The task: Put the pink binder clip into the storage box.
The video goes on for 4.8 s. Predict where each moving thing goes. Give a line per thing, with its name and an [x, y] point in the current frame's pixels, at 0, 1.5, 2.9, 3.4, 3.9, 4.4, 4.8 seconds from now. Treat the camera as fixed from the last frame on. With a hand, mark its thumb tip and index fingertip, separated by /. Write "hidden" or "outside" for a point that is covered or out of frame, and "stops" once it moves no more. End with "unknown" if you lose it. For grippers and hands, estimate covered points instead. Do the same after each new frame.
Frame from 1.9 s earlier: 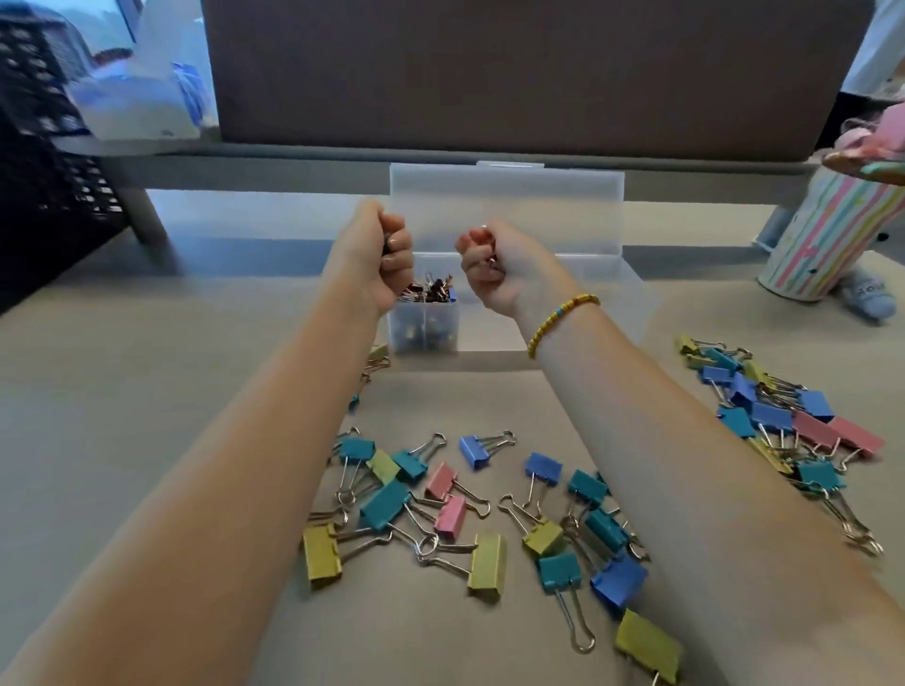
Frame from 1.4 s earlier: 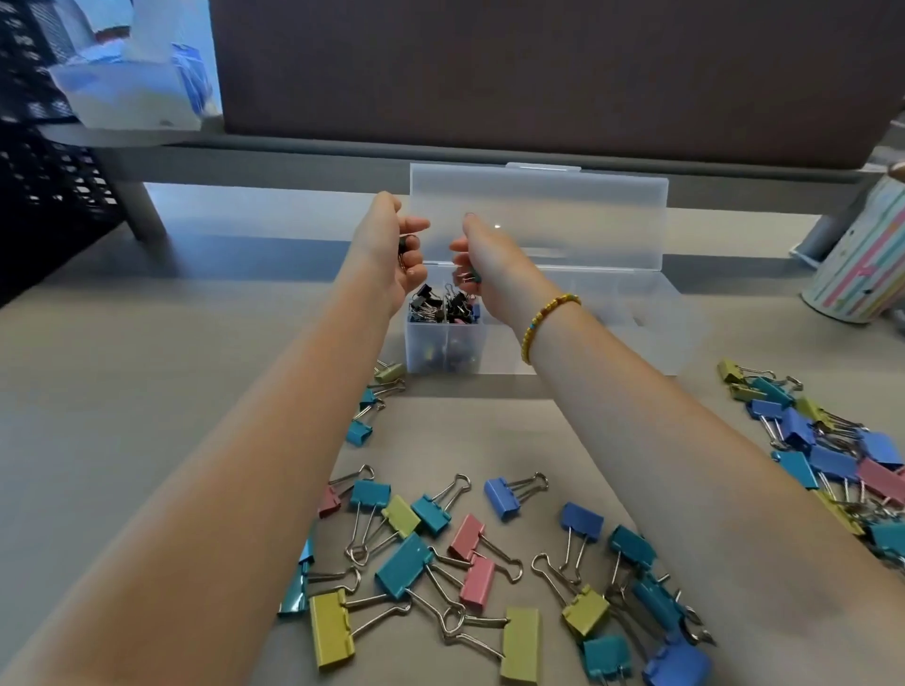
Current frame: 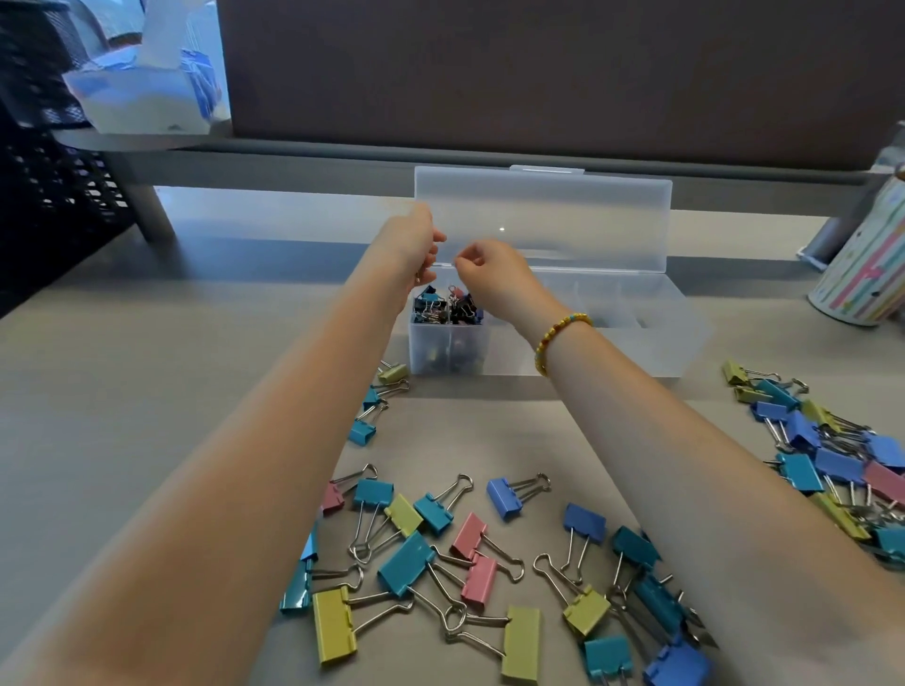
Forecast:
pink binder clip: [331, 498] [331, 498] [331, 498] [331, 498] [331, 498] [316, 499] [299, 486]
teal binder clip: [297, 590] [297, 590] [297, 590] [328, 575] [444, 428] [421, 469] [418, 499]
teal binder clip: [373, 492] [373, 492] [373, 492] [373, 492] [373, 492] [373, 492] [410, 499]
left hand: [419, 222]/[445, 243] [390, 302]/[397, 291] [336, 503]/[307, 437] [347, 480]/[331, 450] [307, 404]/[334, 406] [341, 452]/[360, 429] [311, 450]/[356, 430]
right hand: [462, 258]/[453, 266] [471, 319]/[434, 308] [384, 476]/[374, 450] [301, 575]/[331, 531] [414, 434]/[438, 382] [397, 464]/[379, 419] [413, 485]/[384, 466]

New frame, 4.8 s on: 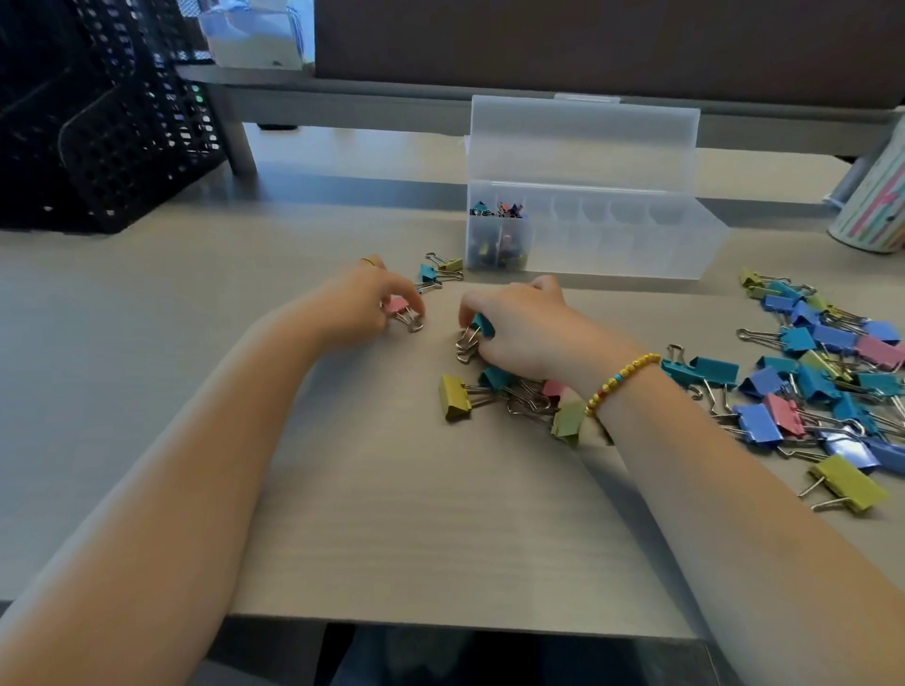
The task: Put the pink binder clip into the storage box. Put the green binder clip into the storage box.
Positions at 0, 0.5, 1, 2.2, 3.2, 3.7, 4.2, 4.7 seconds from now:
pink binder clip: [396, 304] [407, 300] [423, 294] [514, 125] [518, 139] [518, 146] [519, 149] [517, 157]
teal binder clip: [482, 325] [485, 299] [481, 298] hidden hidden hidden hidden hidden
teal binder clip: [474, 332] [471, 307] [447, 306] [537, 213] [533, 218] stops
left hand: [393, 304]/[426, 297] [425, 304]/[385, 314] [411, 300]/[403, 310] [501, 153]/[496, 155] [504, 159]/[497, 162] [502, 162]/[494, 165] [504, 163]/[496, 165] [495, 181]/[492, 169]
right hand: [475, 325]/[451, 314] [457, 302]/[490, 300] [462, 304]/[476, 306] [554, 196]/[545, 200] [549, 217]/[541, 233] [543, 224]/[551, 229] stops

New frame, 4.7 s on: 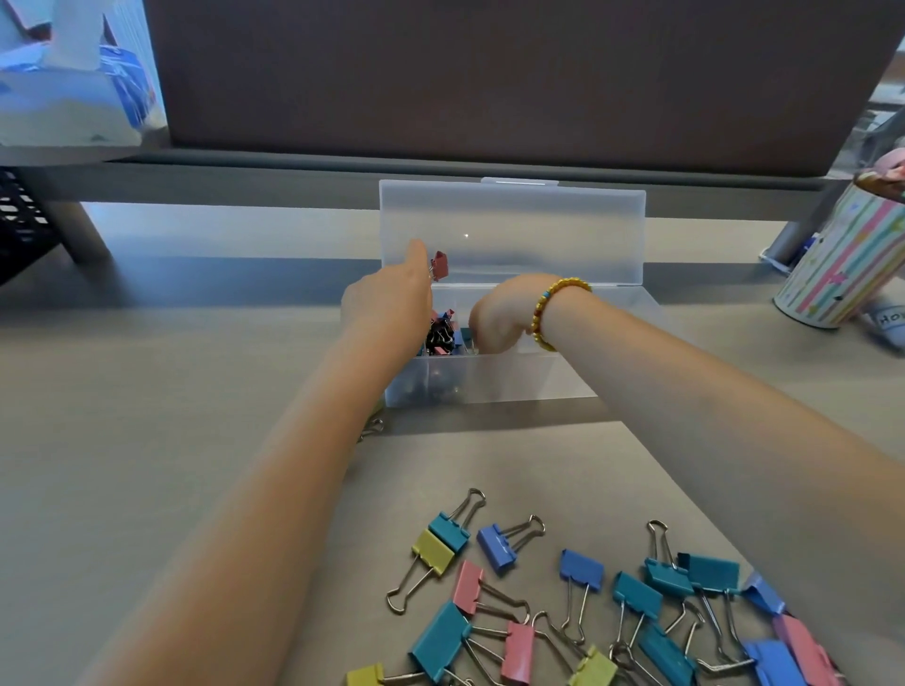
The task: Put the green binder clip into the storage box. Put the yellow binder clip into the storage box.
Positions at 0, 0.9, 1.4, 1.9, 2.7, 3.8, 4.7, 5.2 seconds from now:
pink binder clip: [440, 265] [438, 260] [459, 258] [491, 266] [473, 338] stops
teal binder clip: hidden hidden hidden [327, 465] [327, 465] [327, 465] [299, 471] [443, 291]
teal binder clip: [333, 430] [333, 430] [333, 430] [333, 430] [333, 430] [333, 430] [360, 439] [482, 317]
left hand: [416, 284]/[411, 269] [414, 273]/[413, 264] [443, 263]/[439, 264] [441, 245]/[438, 260] [431, 222]/[452, 226] [358, 286]/[351, 289] [333, 455]/[324, 437] [444, 269]/[440, 256]
right hand: [484, 337]/[491, 338] [471, 331]/[476, 320] [476, 266]/[474, 258] [481, 260]/[490, 280] [450, 264]/[441, 294] [461, 265]/[460, 270] [379, 431]/[390, 434] [501, 294]/[489, 302]

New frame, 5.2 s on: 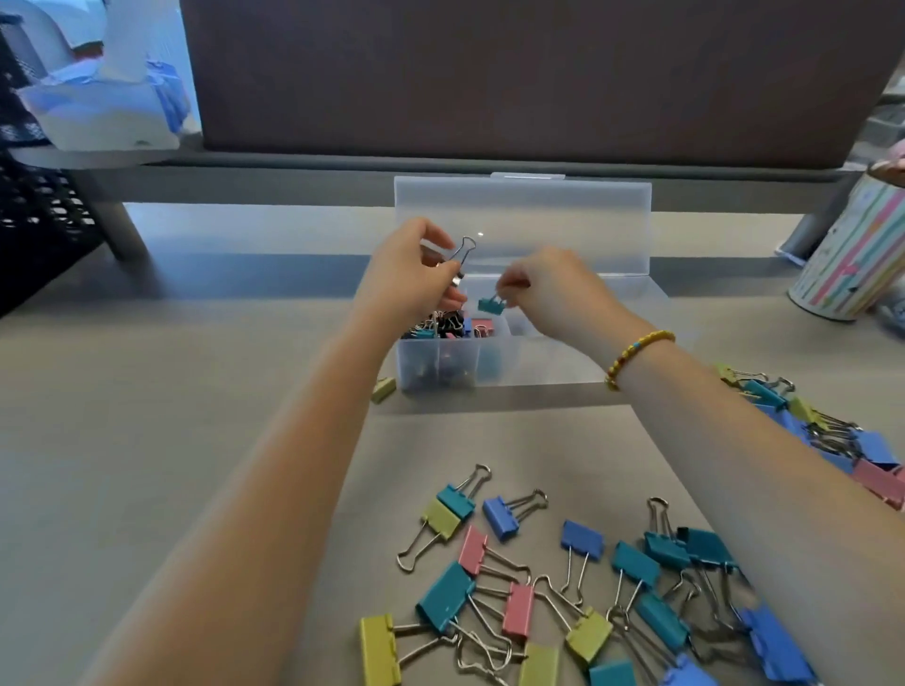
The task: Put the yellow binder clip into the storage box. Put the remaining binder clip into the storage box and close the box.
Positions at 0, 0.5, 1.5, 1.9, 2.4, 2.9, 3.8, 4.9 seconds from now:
teal binder clip: [452, 279] [459, 279] [488, 326] [485, 319] [485, 319] [485, 319] [485, 319] hidden
yellow binder clip: [383, 389] [383, 389] [383, 389] [383, 389] [381, 426] [390, 435] [440, 309] hidden
teal binder clip: [455, 502] [455, 502] [455, 502] [455, 502] [455, 502] [470, 474] [526, 285] [486, 313]
yellow binder clip: [441, 519] [441, 519] [441, 519] [441, 519] [441, 519] [441, 519] [482, 300] [473, 250]
left hand: [454, 259]/[450, 246] [446, 271]/[452, 247] [378, 272]/[382, 269] [358, 361]/[389, 344] [377, 441]/[394, 409] [425, 443]/[423, 418] [476, 316]/[462, 327] [470, 259]/[461, 268]
right hand: [509, 283]/[498, 292] [477, 324]/[484, 317] [470, 301]/[480, 309] [496, 276]/[493, 275] [488, 452]/[455, 436] [466, 474]/[475, 466] [546, 274]/[535, 274] [512, 304]/[486, 311]

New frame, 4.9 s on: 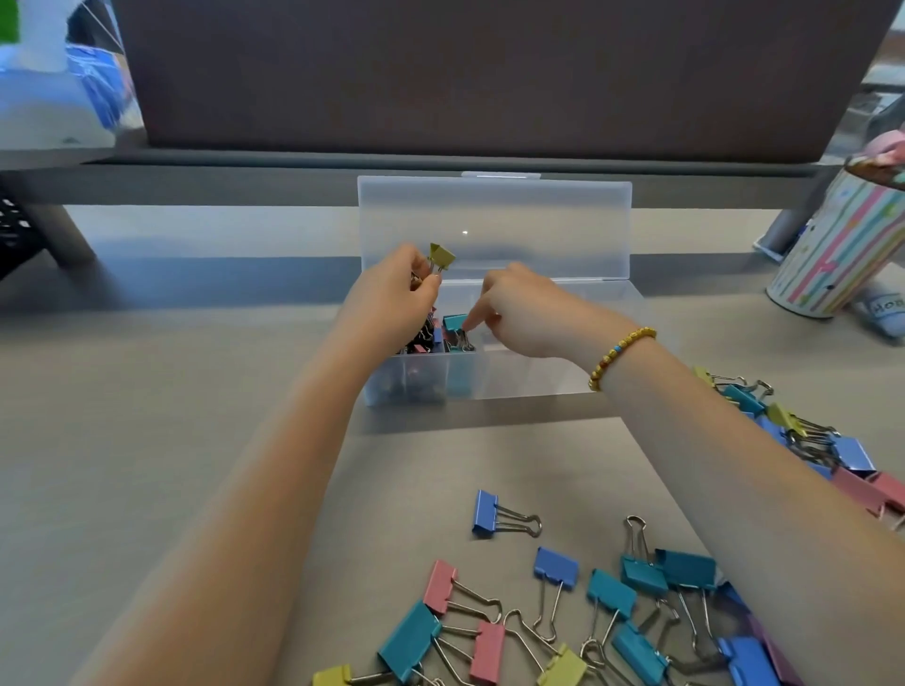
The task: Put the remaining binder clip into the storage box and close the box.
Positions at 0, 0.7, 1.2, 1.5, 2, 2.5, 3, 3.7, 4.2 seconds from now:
yellow binder clip: hidden hidden [430, 279] [438, 284] [494, 281] [488, 285] [468, 312] [460, 313] [455, 323]
yellow binder clip: [440, 256] [467, 312] [458, 327] [458, 341] [459, 346] [463, 324] hidden hidden hidden
left hand: [438, 265]/[429, 274] [409, 247]/[416, 253] [448, 282]/[432, 255] [457, 291]/[437, 256] [433, 313]/[458, 329] [433, 308]/[459, 323] [420, 299]/[455, 304] [417, 298]/[454, 301] [429, 291]/[447, 294]
right hand: [483, 310]/[457, 318] [458, 306]/[463, 309] [454, 306]/[464, 289] [445, 266]/[444, 290] [491, 275]/[494, 289] [483, 286]/[493, 291] [470, 312]/[479, 312] [467, 323]/[462, 327] [494, 299]/[474, 315]

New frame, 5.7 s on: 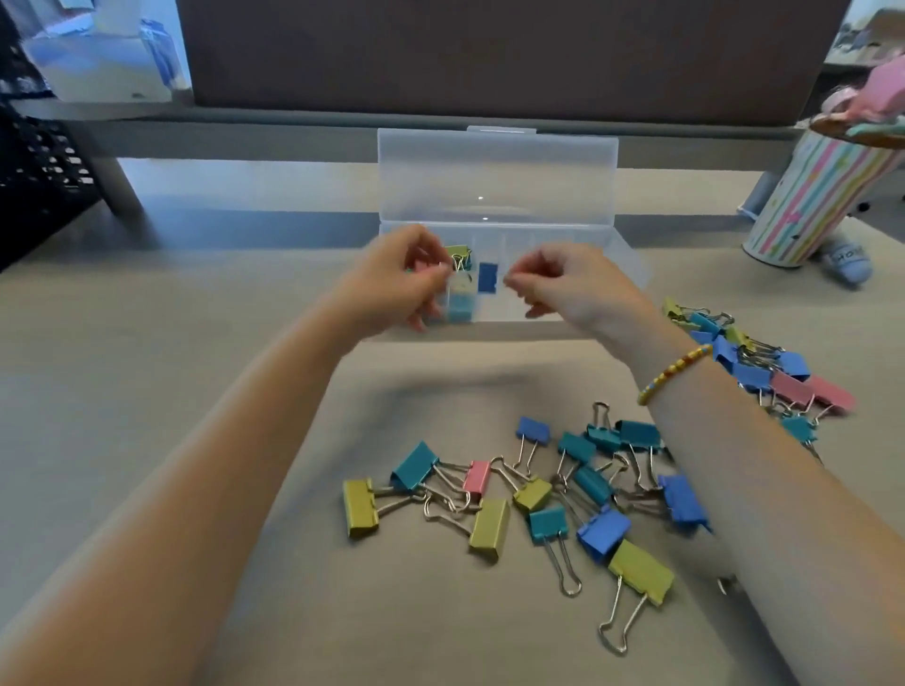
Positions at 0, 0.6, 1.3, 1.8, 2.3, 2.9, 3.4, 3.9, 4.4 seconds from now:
blue binder clip: [488, 277] [462, 267] [460, 245] [467, 268] [465, 286] [467, 299] stops
pink binder clip: [423, 269] [426, 199] [420, 200] [421, 201] [420, 204] [471, 215] [488, 268] [491, 271] hidden
left hand: [446, 264]/[448, 263] [421, 189]/[444, 187] [416, 188]/[437, 187] [417, 189]/[438, 188] [414, 192]/[436, 190] [458, 207]/[459, 199] [458, 238]/[465, 239] [441, 280]/[457, 278] [497, 475]/[488, 445]
right hand: [504, 277]/[505, 280] [458, 229]/[459, 241] [453, 205]/[454, 216] [454, 227]/[457, 243] [458, 256]/[461, 259] [496, 205]/[495, 211] [485, 247]/[486, 241] [505, 258]/[486, 253] [520, 413]/[508, 392]

